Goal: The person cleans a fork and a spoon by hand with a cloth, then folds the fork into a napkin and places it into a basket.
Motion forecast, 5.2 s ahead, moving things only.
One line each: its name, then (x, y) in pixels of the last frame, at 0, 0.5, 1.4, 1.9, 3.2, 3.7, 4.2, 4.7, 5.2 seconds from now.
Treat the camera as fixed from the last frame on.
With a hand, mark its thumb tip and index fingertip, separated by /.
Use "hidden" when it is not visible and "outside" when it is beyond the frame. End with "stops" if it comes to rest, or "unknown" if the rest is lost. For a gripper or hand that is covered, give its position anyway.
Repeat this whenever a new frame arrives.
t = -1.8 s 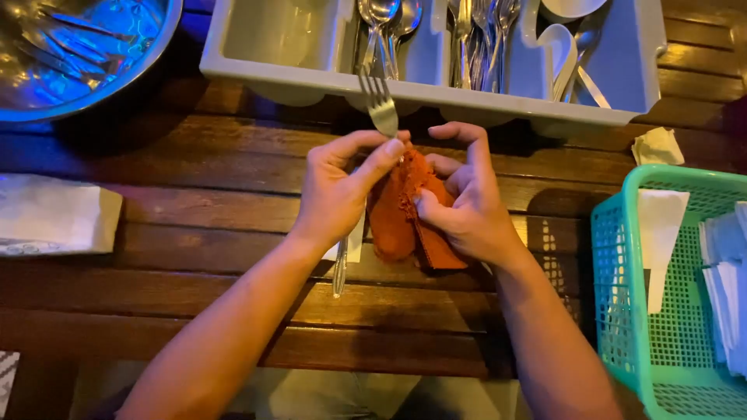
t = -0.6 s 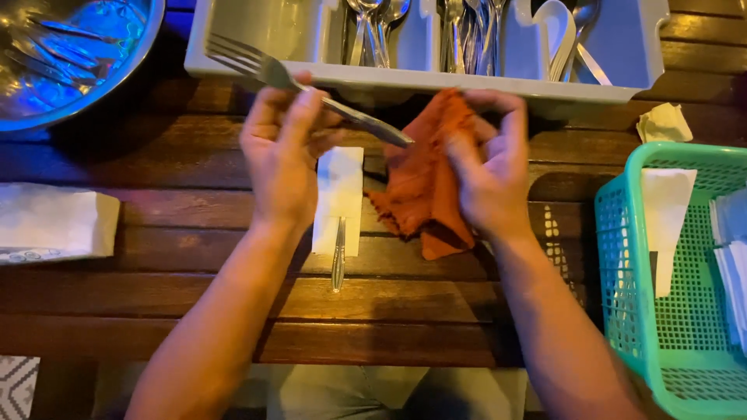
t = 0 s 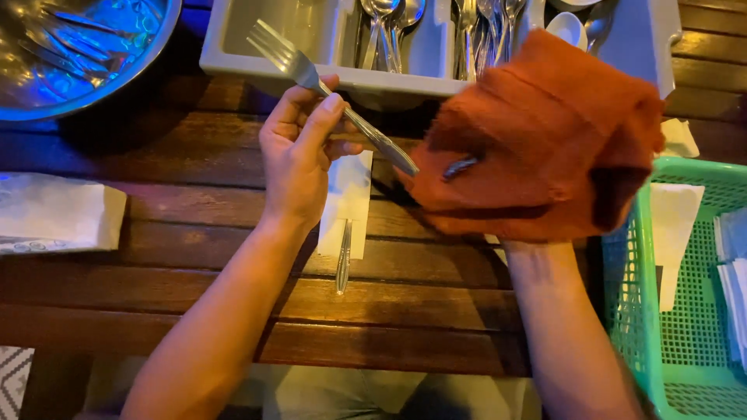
metal fork: (336, 102) (391, 128) (295, 94) (395, 136) (402, 141) (403, 141) (404, 141) hidden hidden
orange cloth: (539, 140) (409, 187) (429, 178) (505, 140) (519, 151) (476, 158) (562, 135) (483, 158) (551, 131)
left hand: (337, 103)/(336, 84) (402, 146)/(393, 131) (269, 80)/(284, 83) (390, 144)/(404, 122) (400, 150)/(410, 130) (415, 172)/(435, 156) (404, 150)/(412, 133) (414, 180)/(433, 154) (410, 163)/(424, 143)
right hand: (552, 102)/(534, 88) (412, 177)/(408, 156) (447, 177)/(440, 164) (441, 161)/(471, 117) (510, 149)/(546, 101) (472, 150)/(563, 87) (568, 164)/(665, 121) (472, 146)/(568, 80) (568, 134)/(669, 85)

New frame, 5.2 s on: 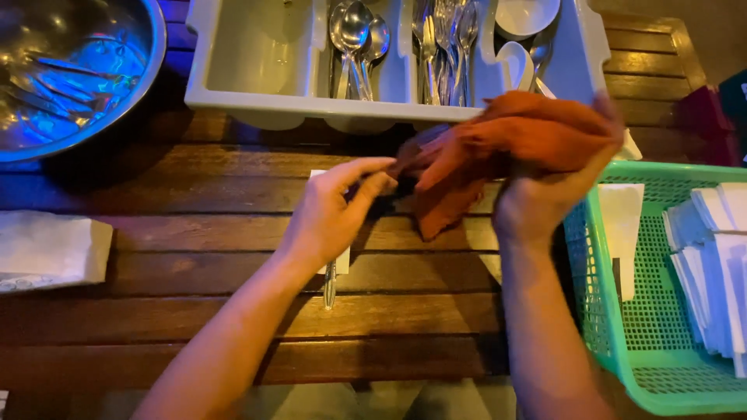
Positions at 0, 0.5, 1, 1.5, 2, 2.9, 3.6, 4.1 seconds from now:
metal fork: hidden hidden hidden (386, 159) hidden hidden (396, 177) (410, 153)
orange cloth: (502, 146) (427, 179) (470, 163) (476, 156) (449, 164) (427, 171) (462, 164) (436, 162)
left hand: (383, 181)/(394, 162) (401, 196)/(409, 184) (397, 188)/(409, 180) (380, 172)/(385, 152) (395, 185)/(409, 171) (396, 183)/(404, 164) (384, 182)/(397, 173) (396, 184)/(400, 167)
right hand: (517, 147)/(589, 103) (418, 173)/(485, 106) (467, 147)/(563, 103) (484, 161)/(501, 128) (440, 162)/(511, 94) (400, 176)/(469, 97) (470, 155)/(546, 94) (430, 180)/(484, 98)

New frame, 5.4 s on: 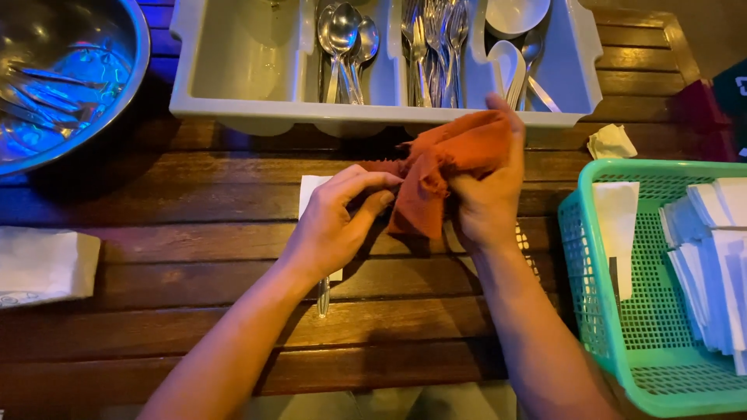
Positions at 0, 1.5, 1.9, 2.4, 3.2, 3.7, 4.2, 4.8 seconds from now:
metal fork: hidden (400, 174) (402, 174) (406, 185) (427, 172) (422, 172) (419, 174) (432, 155)
orange cloth: (444, 163) (439, 164) (444, 164) (448, 169) (464, 156) (453, 158) (445, 164) (430, 166)
left hand: (390, 192)/(399, 181) (389, 191)/(395, 176) (390, 194)/(398, 180) (394, 201)/(401, 185) (390, 209)/(402, 202) (401, 206)/(413, 202) (403, 209)/(412, 210) (398, 213)/(408, 214)
right hand: (427, 167)/(494, 97) (432, 170)/(491, 104) (424, 181)/(485, 98) (441, 160)/(495, 101) (459, 152)/(520, 102) (438, 161)/(486, 115) (444, 157)/(484, 113) (442, 167)/(470, 129)

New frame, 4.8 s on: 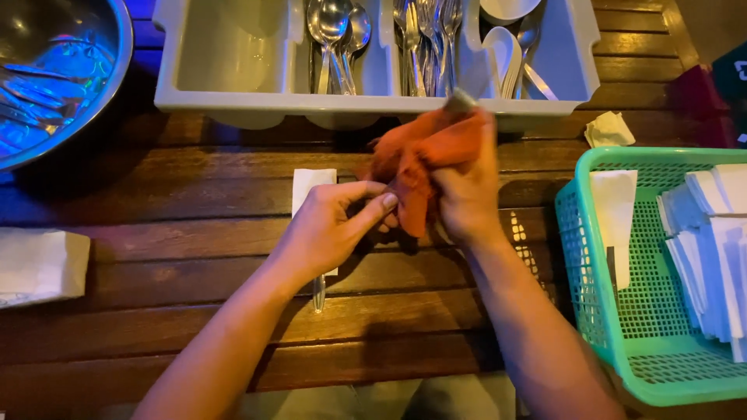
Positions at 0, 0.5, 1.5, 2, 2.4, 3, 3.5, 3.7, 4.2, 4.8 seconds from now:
metal fork: (426, 146) (429, 147) (355, 177) (347, 170) (321, 168) (235, 138) (314, 169) (322, 169) (335, 173) (334, 171)
orange cloth: (425, 157) (426, 158) (386, 211) (381, 217) (377, 224) (432, 181) (497, 161) (501, 161) (508, 159) (494, 160)
left hand: (392, 206)/(403, 206) (398, 210)/(410, 211) (359, 167)/(379, 157) (352, 167)/(365, 153) (316, 148)/(333, 132) (209, 117)/(236, 100) (299, 136)/(311, 114) (310, 150)/(317, 114) (330, 157)/(339, 127) (333, 164)/(342, 142)
right hand: (437, 158)/(465, 118) (406, 166)/(429, 125) (372, 212)/(380, 147) (375, 214)/(383, 148) (367, 221)/(375, 152) (428, 184)/(442, 114) (526, 171)/(492, 96) (519, 171)/(492, 108) (472, 187)/(464, 158) (484, 164)/(476, 139)

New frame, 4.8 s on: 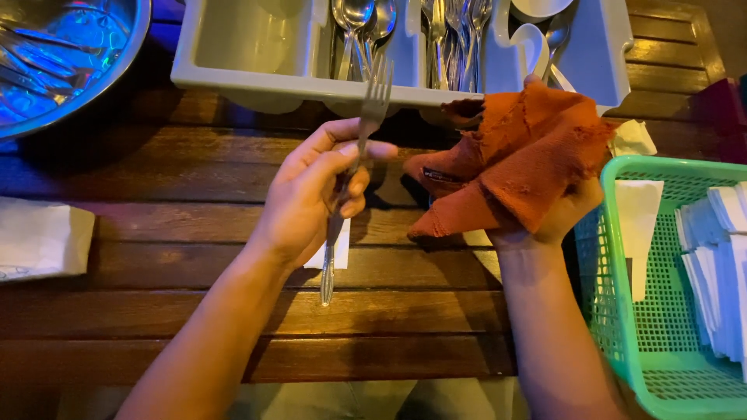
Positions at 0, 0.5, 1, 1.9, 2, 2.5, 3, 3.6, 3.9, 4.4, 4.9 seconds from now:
metal fork: (356, 161) hidden hidden (400, 182) (393, 183) (401, 178) (400, 168) (348, 153) (334, 139) (400, 172) (489, 174)
orange cloth: (519, 161) (428, 175) (439, 180) (454, 184) (443, 190) (450, 179) (464, 161) (407, 161) (376, 172) (436, 179) (461, 153)
left hand: (355, 153)/(366, 132) (395, 188)/(370, 157) (396, 186)/(366, 162) (399, 189)/(363, 161) (398, 191)/(365, 162) (394, 181)/(362, 153) (394, 172)/(360, 151) (379, 160)/(378, 146) (368, 151)/(367, 135) (409, 182)/(437, 152) (511, 179)/(530, 160)
right hand: (509, 165)/(501, 138) (410, 178)/(466, 95) (415, 186)/(460, 101) (424, 178)/(452, 124) (420, 192)/(439, 131) (428, 190)/(458, 95) (438, 183)/(464, 107) (391, 184)/(476, 127) (401, 175)/(399, 175) (453, 174)/(461, 140) (479, 186)/(493, 165)

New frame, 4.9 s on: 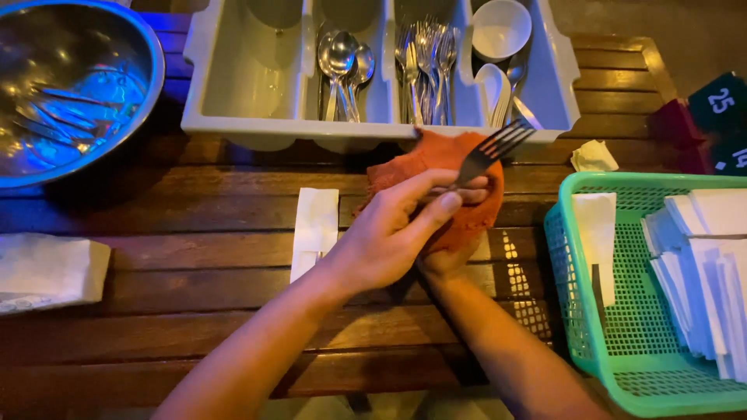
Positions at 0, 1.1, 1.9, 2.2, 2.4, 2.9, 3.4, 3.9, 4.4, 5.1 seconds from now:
metal fork: (448, 190) hidden hidden hidden hidden hidden hidden hidden hidden (386, 174)
orange cloth: (444, 175) (428, 166) (435, 167) (437, 165) (432, 164) (431, 165) (435, 163) (428, 161) (440, 160) (498, 141)
left hand: (465, 194)/(482, 177) (402, 207)/(422, 193) (412, 207)/(430, 209) (411, 213)/(426, 220) (403, 201)/(420, 207) (403, 201)/(418, 214) (396, 206)/(415, 215) (392, 202)/(403, 213) (394, 200)/(415, 201) (386, 182)/(407, 172)
right hand: (462, 204)/(474, 184) (421, 184)/(443, 152) (428, 183)/(450, 148) (430, 174)/(451, 145) (418, 191)/(439, 144) (431, 188)/(446, 151) (432, 181)/(445, 150) (426, 191)/(438, 150) (442, 179)/(454, 145) (496, 151)/(526, 126)

